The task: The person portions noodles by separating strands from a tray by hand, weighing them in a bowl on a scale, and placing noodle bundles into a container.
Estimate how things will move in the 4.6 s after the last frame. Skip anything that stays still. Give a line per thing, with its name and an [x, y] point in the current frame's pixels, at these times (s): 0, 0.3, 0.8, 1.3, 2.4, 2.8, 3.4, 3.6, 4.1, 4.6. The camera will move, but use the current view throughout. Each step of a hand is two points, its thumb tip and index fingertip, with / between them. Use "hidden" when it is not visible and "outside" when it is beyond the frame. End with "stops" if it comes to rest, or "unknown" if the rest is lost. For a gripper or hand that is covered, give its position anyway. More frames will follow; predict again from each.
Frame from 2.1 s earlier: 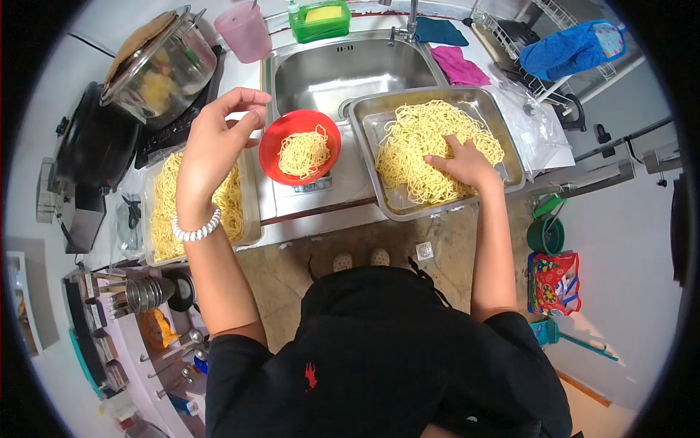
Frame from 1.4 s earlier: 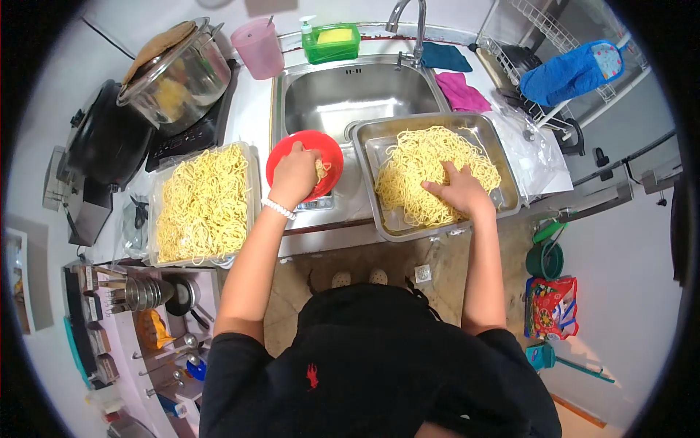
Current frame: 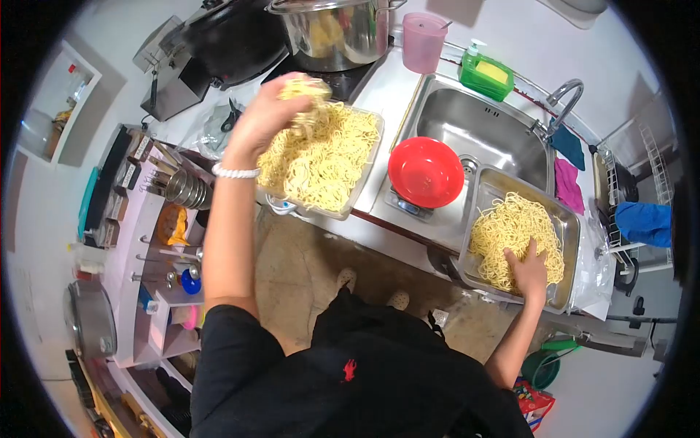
bundle of yellow noodles: [306, 101] [272, 148] [287, 148] hidden hidden hidden hidden hidden hidden hidden
bundle of yellow noodles: hidden hidden hidden hidden [563, 248] [536, 228] [593, 226] [631, 218] [531, 255] [598, 230]
left hand: [312, 105]/[317, 89] [273, 153]/[277, 141] [281, 158]/[295, 142] [284, 157]/[285, 157] [563, 247]/[580, 242] [533, 246]/[549, 237] [617, 226]/[617, 216] [664, 217]/[656, 209] [528, 259]/[541, 254] [619, 236]/[618, 219]
right hand: [506, 252]/[534, 238] [507, 252]/[535, 237] [511, 254]/[538, 241] [507, 253]/[536, 241] [568, 279]/[565, 276] [571, 278]/[567, 275] [570, 278]/[566, 275] [569, 279]/[565, 275] [567, 280]/[564, 275] [600, 259]/[618, 252]

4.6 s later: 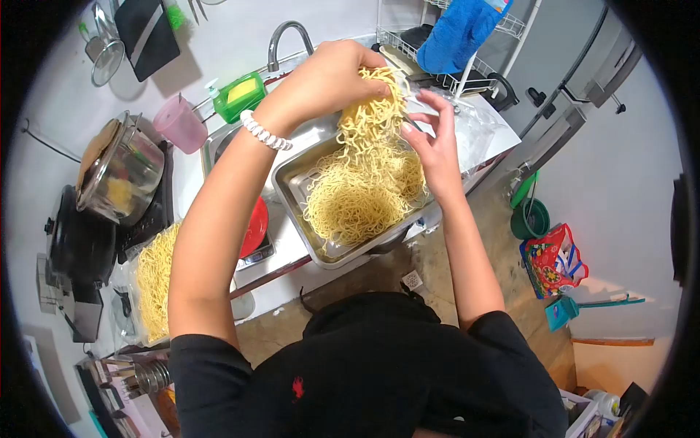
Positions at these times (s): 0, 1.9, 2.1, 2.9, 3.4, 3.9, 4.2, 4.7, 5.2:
bundle of yellow noodles: [372, 109] [177, 112] [165, 144] [245, 222] [241, 227] stops
right hand: [398, 126]/[422, 95] [398, 196]/[384, 174] [395, 198]/[384, 173] [401, 195]/[387, 172] [408, 179]/[399, 166] [308, 205]/[303, 197] [278, 244]/[273, 234] [329, 259]/[326, 249] [335, 247]/[333, 237]

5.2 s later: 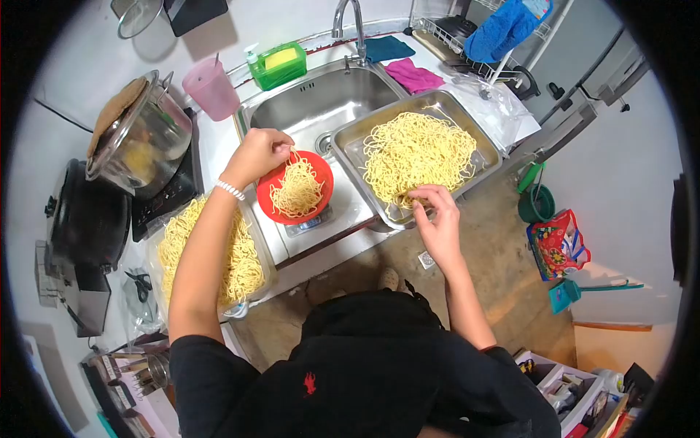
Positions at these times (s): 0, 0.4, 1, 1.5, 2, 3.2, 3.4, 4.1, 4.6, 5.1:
bundle of yellow noodles: [297, 189] [297, 189] [297, 189] [297, 189] [312, 189] [301, 192] [301, 192] [301, 192] [308, 187] [254, 176]
few yellow noodle strands: [293, 158] [273, 118] hidden hidden hidden hidden hidden hidden hidden hidden
few yellow noodle strands: hidden hidden hidden hidden hidden [452, 50] [362, 69] hidden hidden hidden
left hand: [285, 147]/[289, 143] [245, 84]/[252, 78] unknown

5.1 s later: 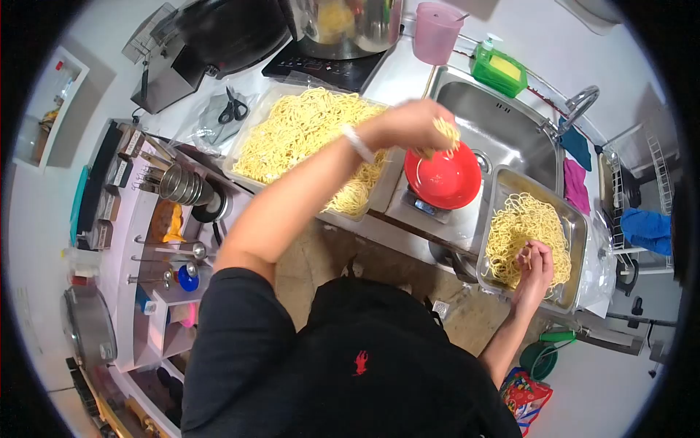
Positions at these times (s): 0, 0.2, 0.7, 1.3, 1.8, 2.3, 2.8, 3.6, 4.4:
bundle of yellow noodles: [441, 136] [321, 113] [291, 160] [268, 145] [294, 136] hidden hidden hidden hidden
bundle of yellow noodles: hidden hidden hidden hidden hidden hidden hidden [561, 258] [640, 247]
left hand: [446, 149]/[446, 144] [330, 128]/[335, 122] [290, 164]/[294, 147] [289, 147]/[296, 118] [268, 93]/[283, 87] [350, 99]/[348, 63] [515, 272]/[541, 279] [551, 261]/[563, 259] [664, 246]/[656, 244]
right hand: [537, 247]/[532, 243] [526, 237]/[520, 233] [491, 217]/[483, 214] [475, 221]/[468, 219] [495, 243]/[489, 239] [531, 278]/[530, 273] [540, 311]/[539, 306] [550, 314]/[550, 309] [546, 334]/[545, 329]

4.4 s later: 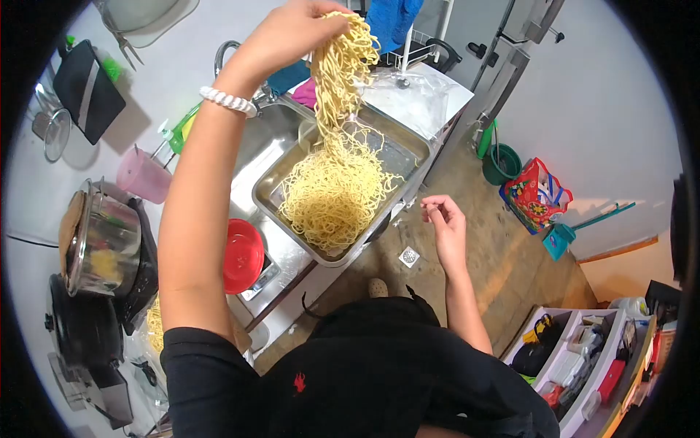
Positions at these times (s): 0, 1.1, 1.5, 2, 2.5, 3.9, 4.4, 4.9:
bundle of yellow noodles: [342, 66] [340, 93] [306, 182] [322, 138] [330, 114] [162, 172] [208, 250] [234, 260]
left hand: [348, 22]/[352, 32] [334, 37]/[348, 34] [306, 192]/[310, 177] [312, 131]/[306, 122] [321, 72]/[332, 64] unknown
right hand: [429, 203]/[424, 203] [423, 212]/[418, 210] [429, 217]/[424, 216] [416, 213]/[412, 213] [356, 119]/[385, 78] [347, 179]/[340, 161] [342, 185]/[342, 162] [344, 185]/[343, 162]

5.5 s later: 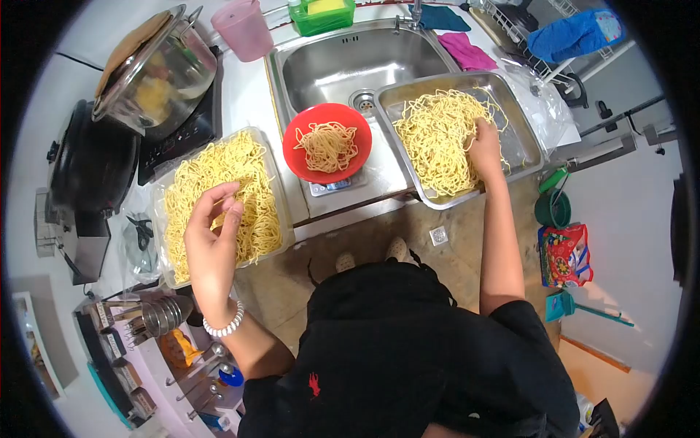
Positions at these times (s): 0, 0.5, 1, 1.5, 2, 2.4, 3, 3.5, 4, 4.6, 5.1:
small clump of noodle strands: [481, 118] [499, 108] [571, 42] outside [345, 134] hidden hidden hidden hidden hidden hidden
single yellow noodle strand: hidden hidden hidden hidden hidden hidden hidden hidden [460, 136] [479, 55] [353, 127]
left hand: [237, 205]/[234, 189] [249, 195]/[248, 180] [240, 203]/[240, 189] [229, 217]/[229, 205] [215, 239]/[212, 227] [230, 224]/[227, 214] [238, 217]/[238, 208] [331, 186]/[335, 176] [332, 180]/[333, 174] [317, 187]/[319, 179] [273, 224]/[272, 214]
right hand: [468, 136]/[474, 121] [513, 100]/[510, 100] unknown

